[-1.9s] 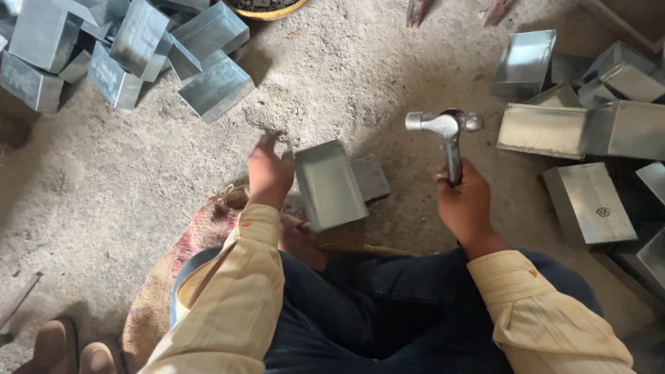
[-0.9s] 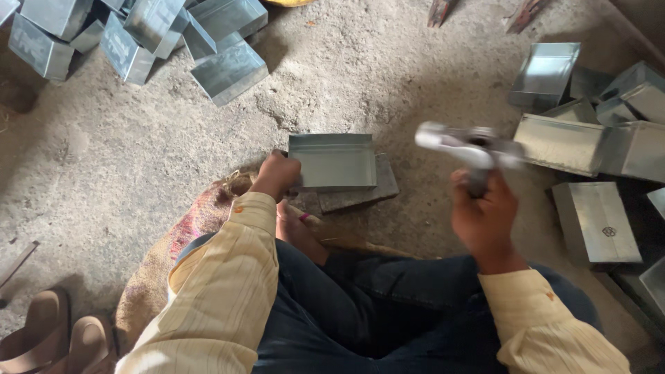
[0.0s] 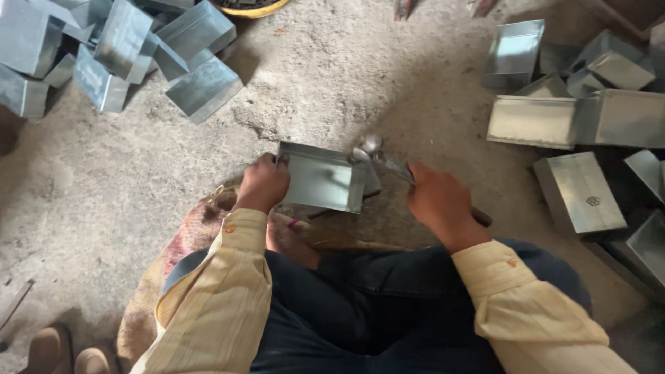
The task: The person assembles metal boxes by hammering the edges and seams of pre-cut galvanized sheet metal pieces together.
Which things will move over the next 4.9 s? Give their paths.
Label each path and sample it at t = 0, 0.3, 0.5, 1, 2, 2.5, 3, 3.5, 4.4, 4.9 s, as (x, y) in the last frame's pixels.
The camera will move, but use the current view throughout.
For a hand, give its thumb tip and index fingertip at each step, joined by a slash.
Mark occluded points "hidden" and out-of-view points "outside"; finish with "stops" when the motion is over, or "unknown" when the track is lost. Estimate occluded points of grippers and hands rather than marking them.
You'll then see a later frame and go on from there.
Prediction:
ball-peen hammer: (400, 171) (420, 152) (402, 170) (394, 172) (398, 164) (618, 157) (453, 117) (418, 143) (452, 126) (395, 148)
open galvanized metal box: (320, 179) (319, 179) (309, 181) (319, 178) (307, 181) (317, 174) (316, 175) (323, 173) (347, 168) (348, 170)
left hand: (283, 160)/(271, 167) (278, 173)/(279, 159) (272, 162)/(262, 171) (282, 157)/(271, 165) (267, 177)/(266, 175) (289, 168)/(282, 160) (287, 170)/(280, 161) (292, 169)/(281, 158) (306, 182)/(298, 167) (304, 183)/(300, 168)
right hand: (419, 187)/(412, 171) (423, 170)/(424, 157) (415, 186)/(409, 167) (412, 186)/(402, 166) (416, 183)/(410, 168) (538, 132)/(544, 141) (445, 157)/(453, 149) (420, 178)/(425, 164) (404, 153)/(410, 157) (400, 167)/(409, 160)

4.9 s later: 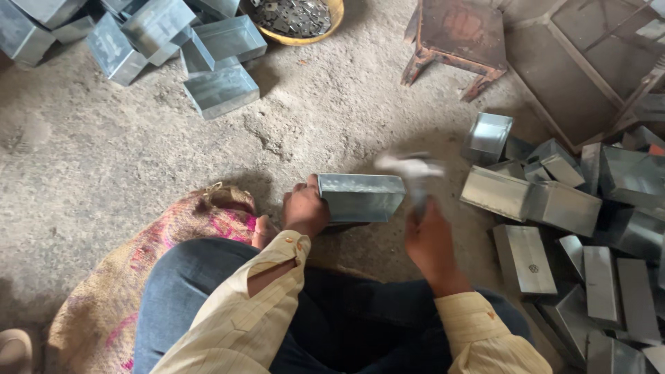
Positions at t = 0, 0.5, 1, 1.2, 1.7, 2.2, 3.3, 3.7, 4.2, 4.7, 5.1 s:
ball-peen hammer: (418, 187) (400, 176) (502, 204) (501, 190) (561, 180) (431, 193) (435, 192) (443, 185) (427, 181) (449, 184) (595, 211)
open galvanized metal box: (359, 197) (357, 195) (357, 198) (360, 194) (357, 193) (356, 198) (342, 209) (335, 194) (341, 189) (360, 177) (354, 178)
left hand: (317, 200)/(314, 185) (319, 198)/(316, 185) (334, 177)/(342, 152) (351, 175)/(364, 161) (356, 169)/(359, 165) (358, 172)/(361, 167) (351, 168)/(360, 165) (351, 205)/(311, 159) (346, 225)/(323, 159) (356, 220)/(329, 147) (356, 218)/(329, 153)
right hand: (419, 204)/(427, 200) (388, 206)/(394, 200) (466, 216)/(472, 211) (493, 206)/(487, 196) (491, 220)/(496, 210) (447, 200)/(460, 172) (431, 206)/(442, 192) (435, 200)/(444, 189) (426, 202)/(439, 181) (445, 200)/(458, 182) (562, 217)/(547, 217)

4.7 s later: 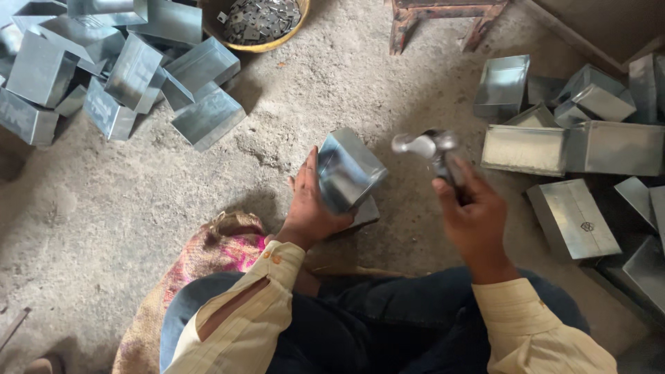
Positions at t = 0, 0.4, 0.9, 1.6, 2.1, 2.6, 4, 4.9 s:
ball-peen hammer: (441, 164) (606, 176) (473, 167) (431, 182) (408, 191) (428, 187) (436, 174) (398, 200)
open galvanized metal box: (348, 171) (343, 173) (345, 172) (347, 171) (347, 172) (348, 173) (333, 193) (343, 174)
left hand: (353, 217)/(310, 147) (352, 215)/(312, 153) (351, 214)/(312, 153) (351, 216)/(314, 153) (352, 214)/(316, 150) (352, 216)/(316, 151) (331, 224)/(298, 159) (347, 220)/(311, 153)
right hand: (438, 183)/(451, 159) (564, 190)/(549, 190) (444, 194)/(461, 163) (415, 204)/(430, 179) (407, 206)/(418, 183) (418, 205)/(433, 179) (431, 192)/(446, 167) (406, 214)/(417, 190)

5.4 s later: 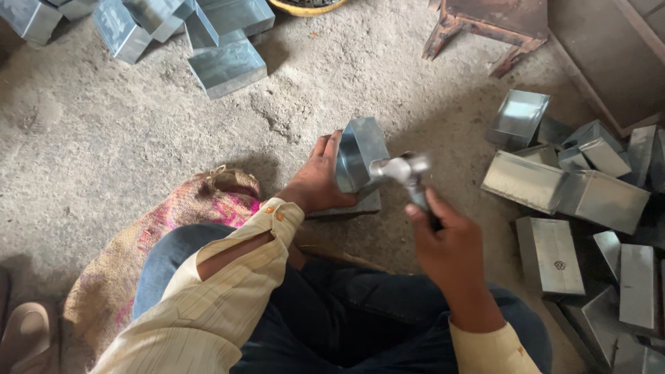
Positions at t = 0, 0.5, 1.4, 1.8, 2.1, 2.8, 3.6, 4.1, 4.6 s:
ball-peen hammer: (415, 188) (460, 217) (402, 187) (442, 176) (478, 160) (443, 184) (447, 179) (403, 193) (401, 190)
open galvanized metal box: (359, 158) (336, 183) (341, 193) (342, 201) (347, 180) (350, 189) (340, 177) (338, 171) (337, 170)
left hand: (356, 204)/(333, 128) (343, 216)/(331, 156) (353, 193)/(342, 160) (334, 182)/(344, 172) (347, 179)/(362, 166) (346, 174)/(374, 159) (351, 215)/(329, 145) (333, 207)/(331, 142) (333, 204)/(330, 140)
right hand: (414, 209)/(429, 186) (464, 198)/(455, 199) (402, 194)/(410, 179) (439, 189)/(449, 174) (472, 181)/(486, 160) (439, 199)/(451, 182) (447, 196)/(463, 178) (406, 197)/(412, 185) (402, 191)/(409, 180)

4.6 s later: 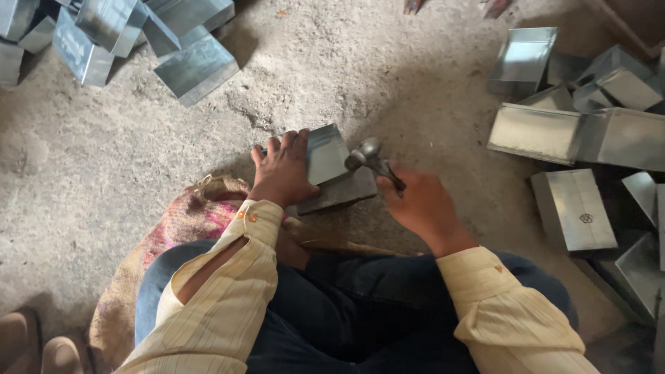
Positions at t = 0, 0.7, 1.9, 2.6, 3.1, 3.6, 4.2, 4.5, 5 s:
ball-peen hammer: (382, 170) (393, 159) (402, 183) (408, 172) (446, 205) (442, 214) (588, 214) (358, 141) (364, 139)
open galvanized metal box: (317, 159) (306, 186) (341, 145) (347, 143) (334, 168) (341, 180) (363, 158) (367, 158) (372, 157)
left hand: (319, 195)/(304, 129) (317, 162)/(297, 154) (346, 193)/(310, 123) (347, 194)/(316, 122) (346, 195)/(314, 140) (320, 163)/(318, 159) (335, 169)/(327, 147) stops
right hand: (383, 172)/(390, 158) (403, 160)/(409, 146) (408, 200)/(424, 164) (406, 197)/(419, 169) (452, 183)/(436, 185) (428, 205)/(429, 207) (645, 235)/(582, 226) (358, 192)/(366, 140) (355, 188)/(375, 142)

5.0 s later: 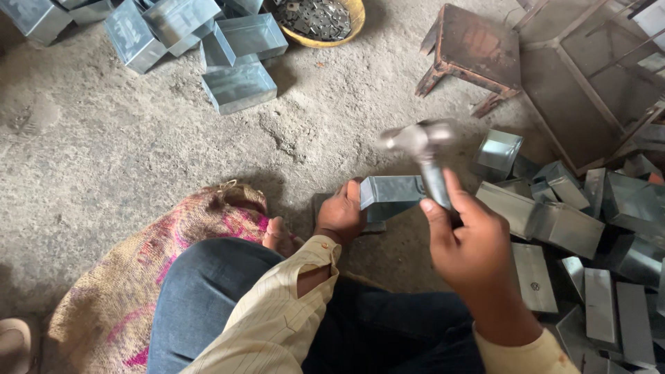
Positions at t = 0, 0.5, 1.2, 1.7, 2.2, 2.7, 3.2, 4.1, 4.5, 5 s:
ball-peen hammer: (431, 175) (407, 197) (421, 194) (415, 196) (465, 224) (443, 254) (430, 224) (406, 234) (396, 228) (385, 218)
open galvanized metal box: (392, 196) (390, 197) (380, 198) (381, 198) (376, 201) (338, 215) (334, 202) (334, 190) (345, 194) outside
left hand: (360, 202)/(358, 181) (363, 202)/(360, 183) (359, 202)/(354, 183) (359, 202)/(355, 179) (355, 197)/(347, 172) (354, 206)/(363, 207) (321, 203)/(301, 192) (316, 186)/(305, 176) (327, 188)/(318, 165) outside
right hand: (420, 209)/(436, 179) (418, 215)/(431, 185) (421, 221)/(428, 191) (420, 219)/(429, 189) (451, 233)/(454, 218) (441, 242)/(439, 247) (429, 244)/(433, 227) (408, 249)/(413, 226) (403, 241)/(407, 223) (394, 230)/(403, 211)

